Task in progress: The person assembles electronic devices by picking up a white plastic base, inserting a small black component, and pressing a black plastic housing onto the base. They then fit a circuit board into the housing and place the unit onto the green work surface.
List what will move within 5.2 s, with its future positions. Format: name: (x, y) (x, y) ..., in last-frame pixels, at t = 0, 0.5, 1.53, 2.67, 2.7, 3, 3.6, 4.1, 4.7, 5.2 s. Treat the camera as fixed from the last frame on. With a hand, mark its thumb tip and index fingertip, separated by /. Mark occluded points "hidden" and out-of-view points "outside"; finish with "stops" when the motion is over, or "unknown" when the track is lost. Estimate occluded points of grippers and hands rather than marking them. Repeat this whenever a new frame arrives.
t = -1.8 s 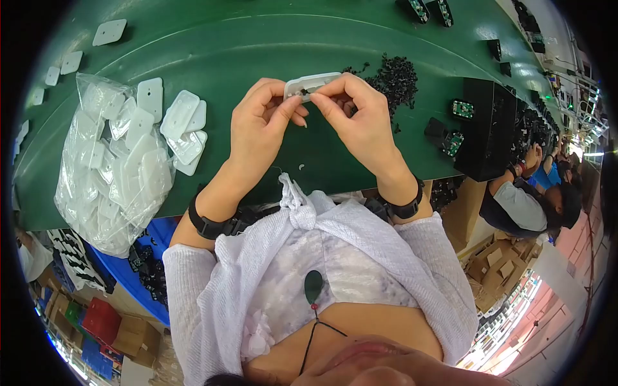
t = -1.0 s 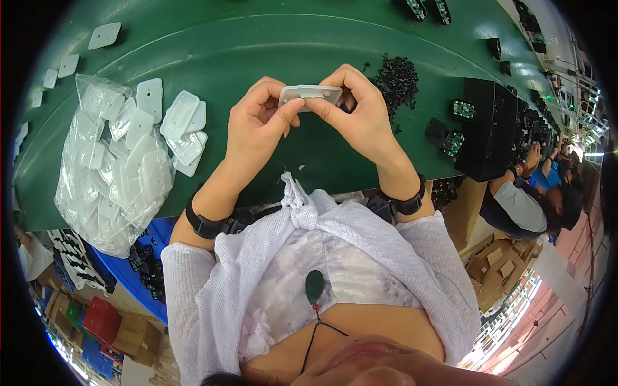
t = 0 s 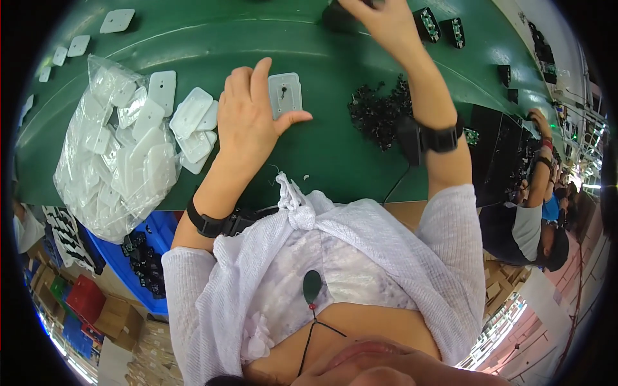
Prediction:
white plastic base: (284, 96) (300, 88) hidden outside stops
white plastic base: (191, 111) (191, 111) (191, 111) (197, 110) (198, 109) (192, 113) (299, 115) (304, 105) (290, 98) (299, 103)
black housing with circuit board: (344, 12) (329, 67) (304, 91) (336, 23) (337, 21) (347, 2) stops
small black pin: (284, 92) (306, 87) hidden hidden hidden hidden hidden hidden hidden hidden
small black pin: hidden hidden hidden hidden hidden hidden hidden (313, 103) (304, 102) (292, 113)
left hand: (292, 99)/(271, 64) (271, 100)/(294, 64) (277, 118)/(292, 83) (192, 119)/(176, 101) (196, 119)/(181, 100) (189, 118)/(179, 100) (288, 114)/(292, 102) (301, 110)/(309, 94) (290, 108)/(291, 93) (289, 116)/(296, 106)
right hand: (347, 1)/outside (344, 79)/(339, 50) (324, 98)/(303, 76) outside outside outside (365, 76)/(374, 75) (324, 101)/(321, 88) (314, 109)/(318, 103) (305, 117)/(308, 111)

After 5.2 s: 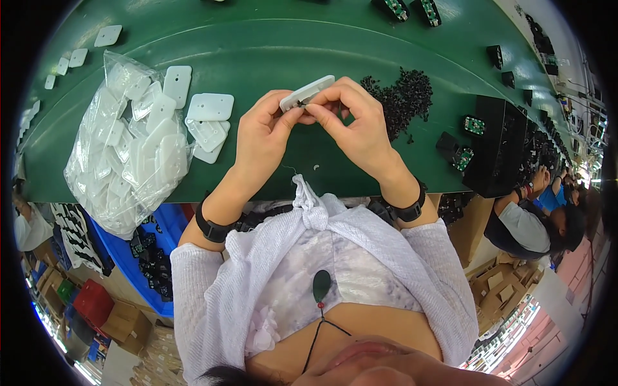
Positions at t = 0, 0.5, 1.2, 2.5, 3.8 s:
white plastic base: (307, 94) (308, 95) (301, 98) (295, 97) (320, 57)
black housing with circuit board: (423, 16) (423, 16) (423, 16) (304, 85) (315, 34)
left hand: (298, 108)/(304, 99) (302, 103)/(307, 102) (282, 91)/(287, 78) (269, 94)/(288, 66) (270, 99)/(271, 79)
right hand: (313, 108)/(316, 101) (312, 106)/(321, 98) (328, 88)/(343, 71) (314, 94)/(309, 74) (319, 55)/(321, 23)

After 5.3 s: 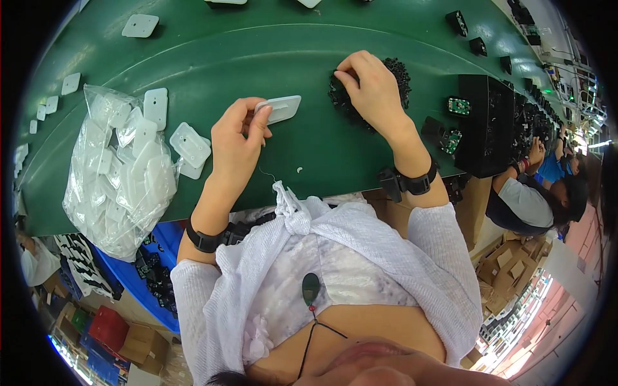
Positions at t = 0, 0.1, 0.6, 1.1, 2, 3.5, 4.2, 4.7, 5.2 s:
white plastic base: (278, 109) (273, 110) (291, 102) (286, 96) (282, 96) (266, 90) hidden hidden (284, 71)
black housing with circuit board: hidden hidden hidden hidden hidden (334, 33) (263, 93) (264, 82) (279, 50)
small black pin: hidden hidden (300, 101) (289, 101) hidden (265, 89) hidden hidden hidden
left hand: (265, 110)/(267, 105) (265, 109)/(266, 99) (285, 107)/(295, 91) (280, 106)/(284, 94) (277, 108)/(278, 109) (258, 107)/(256, 67) (234, 116)/(250, 86) (253, 104)/(247, 69) (255, 120)/(247, 96)
right hand: (340, 72)/(345, 68) (343, 69)/(348, 66) (307, 99)/(305, 89) (297, 107)/(298, 100) (292, 106)/(303, 95) (337, 43)/(336, 18) (280, 100)/(258, 85) (277, 86)/(263, 66) (292, 65)/(292, 29)

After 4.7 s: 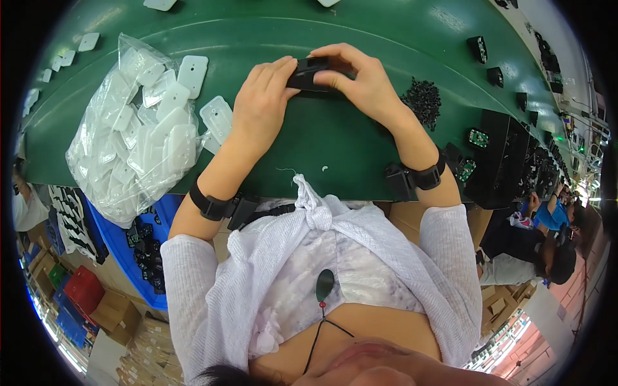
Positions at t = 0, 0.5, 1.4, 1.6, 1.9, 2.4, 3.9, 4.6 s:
white plastic base: hidden (336, 69) (394, 9) stops
white plastic base: (217, 118) (217, 118) (223, 117) (261, 95) (302, 71) (321, 78) (328, 76) (261, 100)
black housing with circuit board: (311, 74) (331, 49) (384, 18) stops
small black pin: hidden hidden hidden hidden hidden (322, 78) hidden (257, 96)
left hand: (293, 93)/(298, 58) (296, 108)/(292, 84) (223, 118)/(210, 111) (250, 95)/(244, 93) (288, 69)/(289, 64) (307, 77)/(316, 70) (316, 83)/(317, 83) (255, 78)/(259, 76)
right hand: (322, 82)/(313, 59) (343, 64)/(350, 32) (377, 33)/(383, 28) (360, 74)/(366, 66) (348, 59)/(354, 58) (327, 77)/(328, 71) (333, 82)/(352, 74) (414, 125)/(433, 108)

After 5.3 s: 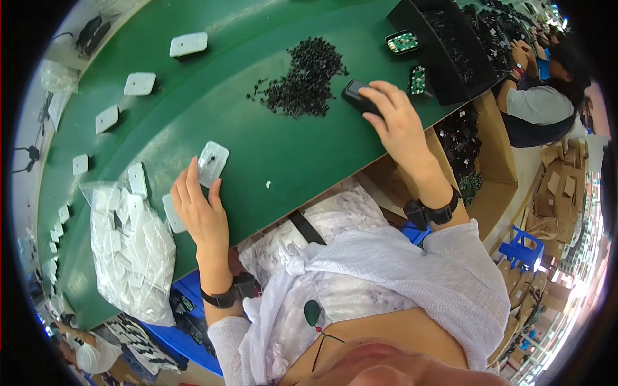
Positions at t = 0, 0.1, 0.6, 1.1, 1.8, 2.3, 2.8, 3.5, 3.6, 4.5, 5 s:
white plastic base: (211, 163) (210, 166) (230, 160) (246, 176) (247, 166) (221, 79) (206, 55) (194, 35) stops
white plastic base: (174, 213) (174, 213) (174, 213) (174, 213) (174, 213) (174, 213) (174, 213) (195, 189) (195, 187) (221, 150) (205, 120)
black housing with circuit board: (362, 97) (359, 98) (349, 94) (237, 171) (233, 158) (212, 61) hidden hidden hidden hidden (185, 46)
small black pin: (211, 157) (211, 161) (233, 158) hidden hidden hidden hidden hidden hidden hidden hidden
left hand: (213, 180)/(192, 159) (212, 181)/(194, 162) (225, 177)/(215, 155) (220, 187)/(220, 158) (238, 172)/(221, 152) (211, 186)/(183, 176) (190, 209)/(168, 207) (190, 192)/(180, 185) (189, 192)/(179, 185) (198, 147)/(190, 136) (193, 127)/(188, 110)
right hand: (367, 115)/(365, 88) (368, 110)/(366, 82) (347, 96)/(350, 61) (264, 157)/(232, 148) (256, 146)/(231, 130) (232, 72)/(215, 45) (221, 15)/(221, 8) (266, 87)/(259, 67) (267, 87)/(261, 64) (271, 65)/(270, 63) (207, 103)/(200, 99)

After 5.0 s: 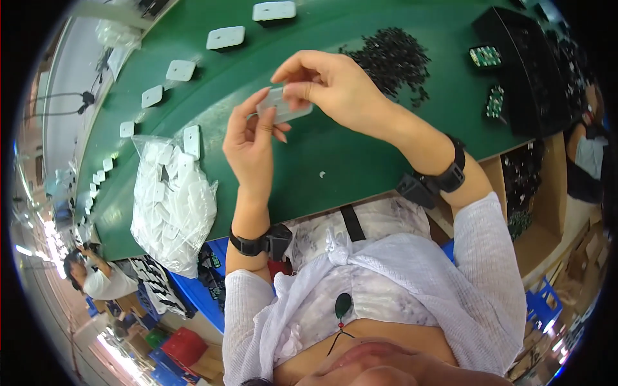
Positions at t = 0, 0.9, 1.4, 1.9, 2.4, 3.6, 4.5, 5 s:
white plastic base: (285, 104) (298, 109) (297, 99) (299, 119) (267, 153) (287, 156) (283, 158) hidden
black housing with circuit board: hidden outside outside outside outside (256, 162) (248, 164) (256, 163)
small black pin: hidden (287, 105) (288, 110) (271, 132) (259, 148) hidden hidden hidden
left hand: (269, 107)/(266, 90) (285, 113)/(282, 102) (286, 115)/(285, 114) (283, 128)/(287, 125) (243, 139)/(247, 134) (251, 174)/(257, 144) (243, 178)/(243, 146) (250, 180)/(258, 150)
right hand: (290, 89)/(282, 82) (299, 102)/(301, 96) (294, 110)/(300, 105) (297, 123)/(310, 108) outside (293, 152)/(265, 138) (291, 154)/(259, 141) (296, 152)/(264, 144)

